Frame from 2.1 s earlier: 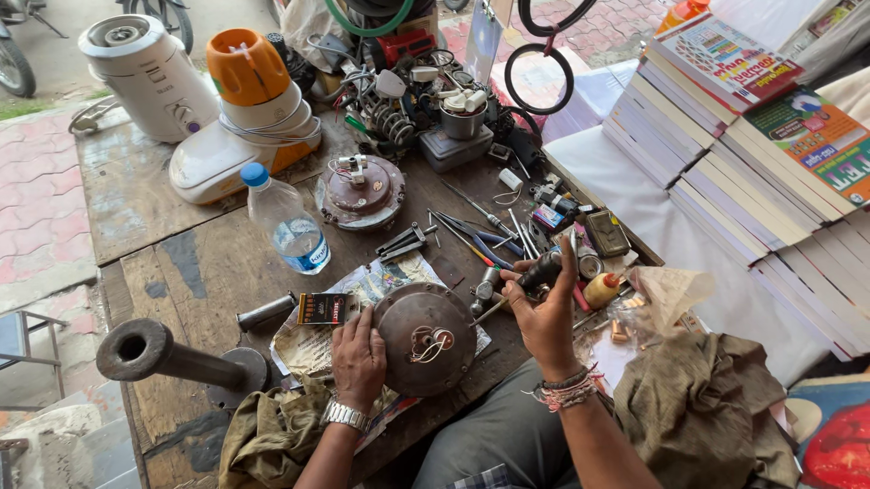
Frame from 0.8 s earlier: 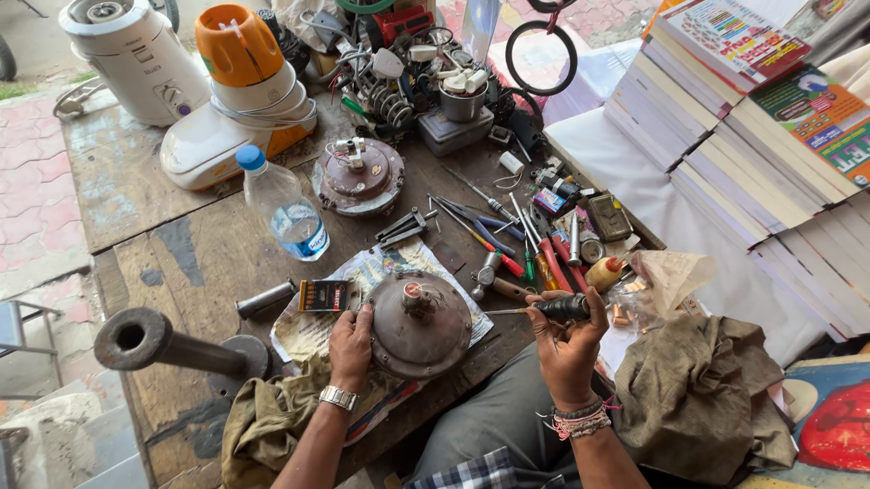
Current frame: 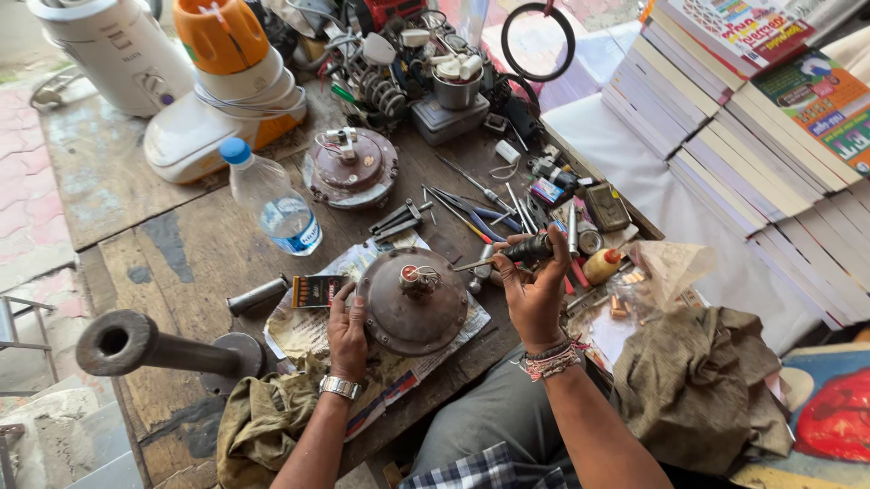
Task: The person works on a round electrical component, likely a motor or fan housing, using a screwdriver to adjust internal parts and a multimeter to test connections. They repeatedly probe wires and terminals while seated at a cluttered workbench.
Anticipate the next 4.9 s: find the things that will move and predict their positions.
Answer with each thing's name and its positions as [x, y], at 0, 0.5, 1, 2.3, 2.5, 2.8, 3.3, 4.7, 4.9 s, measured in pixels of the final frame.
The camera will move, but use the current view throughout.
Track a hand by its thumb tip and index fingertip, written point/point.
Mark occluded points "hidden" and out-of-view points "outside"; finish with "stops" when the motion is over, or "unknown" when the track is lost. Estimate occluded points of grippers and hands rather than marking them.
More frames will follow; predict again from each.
long black-handled screwdriver: [508, 255] [510, 268] [507, 269] [492, 261] [491, 266] [485, 267] [501, 261] [505, 277] [507, 274]
right hand: [499, 263]/[551, 227] [499, 272]/[541, 236] [495, 277]/[532, 240] [521, 232]/[513, 230] [522, 228]/[518, 246] [496, 240]/[496, 255] [499, 260]/[513, 237] [510, 262]/[525, 249] [499, 271]/[506, 245]

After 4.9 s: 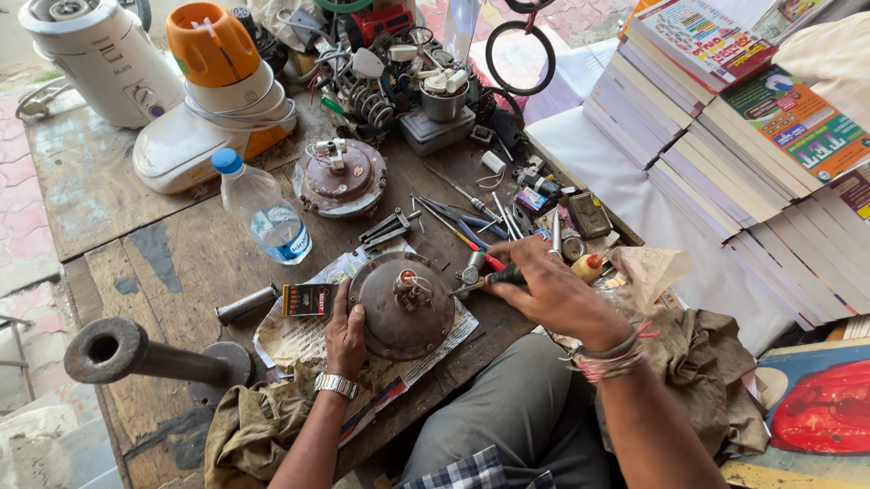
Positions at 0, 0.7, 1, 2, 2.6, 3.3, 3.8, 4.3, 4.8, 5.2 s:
long black-handled screwdriver: [492, 278] [491, 279] [490, 278] [521, 307] [500, 267] stops
left hand: [357, 307]/[346, 278] [357, 307]/[346, 278] [357, 307]/[345, 278] [356, 307]/[344, 279] [363, 333]/[349, 318] [381, 354]/[370, 351] [366, 349]/[358, 341] [318, 342]/[314, 340] [399, 359]/[398, 345] [333, 350]/[333, 345]
right hand: [485, 276]/[492, 251] [486, 274]/[492, 247] [485, 276]/[493, 254] [552, 324]/[542, 301] [463, 301]/[470, 284] [448, 308]/[448, 297] [442, 313]/[441, 302] [437, 312]/[429, 295] [415, 349]/[414, 338] [415, 349]/[414, 331]

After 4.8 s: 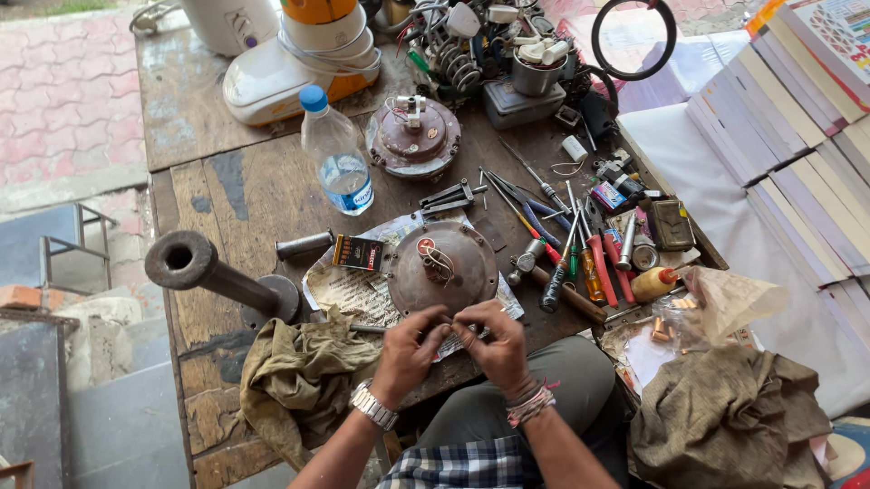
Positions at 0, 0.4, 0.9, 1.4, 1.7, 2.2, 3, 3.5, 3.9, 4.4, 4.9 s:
long black-handled screwdriver: [561, 264] [561, 264] [561, 264] [561, 264] [561, 264] [561, 264] [563, 257] [564, 326] [491, 324] stops
left hand: [441, 329]/[442, 315] [378, 306]/[379, 301] [423, 231]/[427, 218] [415, 243]/[404, 239] [411, 248]/[395, 247] [366, 270]/[348, 277] [437, 276]/[427, 245] [441, 260]/[427, 233] stops
right hand: [459, 323]/[461, 312] [459, 323]/[461, 305] [492, 295]/[511, 276] [490, 295]/[494, 281] [490, 295]/[492, 281] [486, 297]/[487, 285] [541, 287]/[575, 270] [590, 327]/[570, 305] [495, 349]/[503, 329] [504, 341]/[491, 330] [521, 329]/[508, 336]

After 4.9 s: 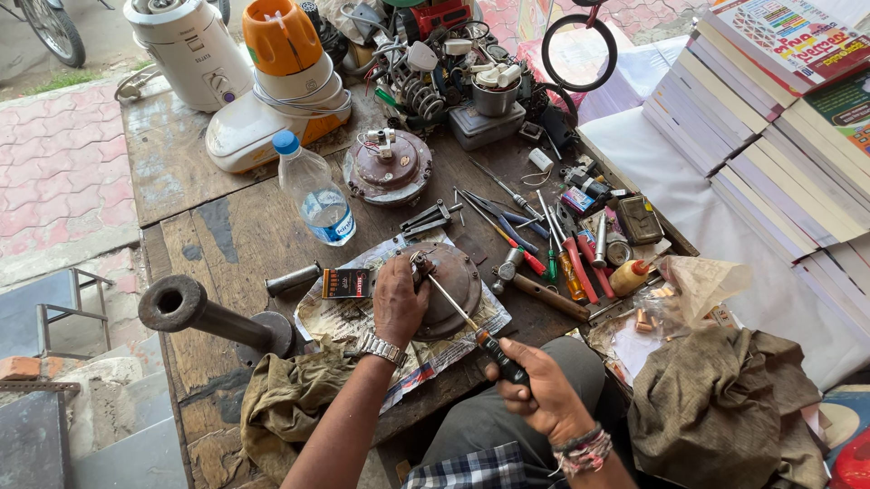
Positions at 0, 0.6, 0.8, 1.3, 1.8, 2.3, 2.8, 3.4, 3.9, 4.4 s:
long black-handled screwdriver: [480, 333] [482, 310] [481, 307] [481, 309] [480, 307] [481, 306] [476, 313] [481, 311] stops
right hand: [508, 337]/[497, 346] [500, 326]/[525, 302] [513, 326]/[518, 305] [505, 334]/[521, 300] [493, 332]/[523, 294] [513, 327]/[524, 310] [498, 345]/[509, 313] [504, 330]/[518, 300] [506, 337]/[519, 303] [510, 330]/[529, 294]

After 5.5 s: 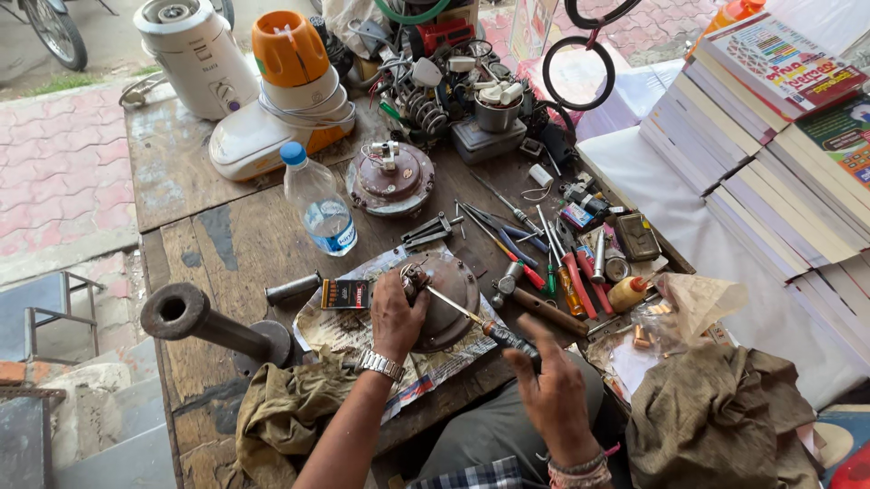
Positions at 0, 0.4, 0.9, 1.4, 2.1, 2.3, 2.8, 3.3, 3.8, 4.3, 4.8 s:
long black-handled screwdriver: [484, 326] [531, 315] [540, 283] [533, 287] [492, 340] [490, 338] [483, 340] [484, 340] [486, 329] stops
left hand: [424, 293]/[403, 275] [428, 303]/[402, 294] [425, 317]/[406, 310] [416, 316]/[397, 315] [425, 289]/[399, 274] [421, 290]/[398, 274] [423, 291]/[402, 279] [424, 293]/[403, 274] [423, 292]/[401, 275] [424, 293]/[403, 277] [425, 295]/[405, 286]
right hand: [506, 355]/[522, 319] [536, 335]/[546, 321] [542, 306]/[554, 296] [523, 310]/[542, 299] [514, 366]/[518, 354] [511, 364]/[514, 351] [497, 371]/[502, 358] [499, 373]/[503, 359] [508, 354]/[527, 325] [516, 350]/[535, 319] [527, 345]/[531, 324]

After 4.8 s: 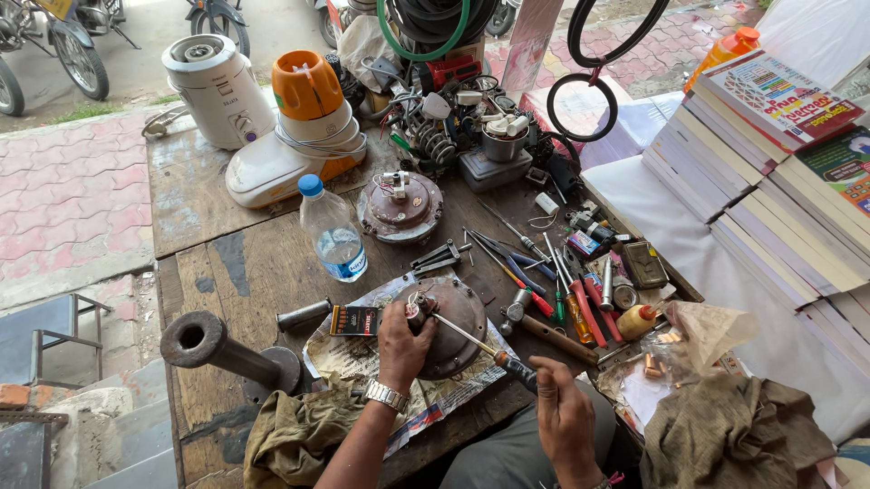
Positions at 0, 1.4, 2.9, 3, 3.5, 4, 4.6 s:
long black-handled screwdriver: [498, 356] [497, 356] [572, 333] [579, 326] [530, 307] [526, 323] [526, 323]
left hand: [432, 321]/[412, 312] [436, 321]/[415, 308] [428, 335]/[417, 321] [424, 337]/[415, 323] [416, 339]/[412, 330] [393, 342]/[394, 324] [409, 360]/[409, 337]
right hand: [536, 373]/[539, 351] [529, 375]/[538, 346] [584, 361]/[592, 349] [579, 360]/[587, 345] [520, 350]/[527, 331] [552, 314]/[555, 309] [560, 316]/[566, 304]

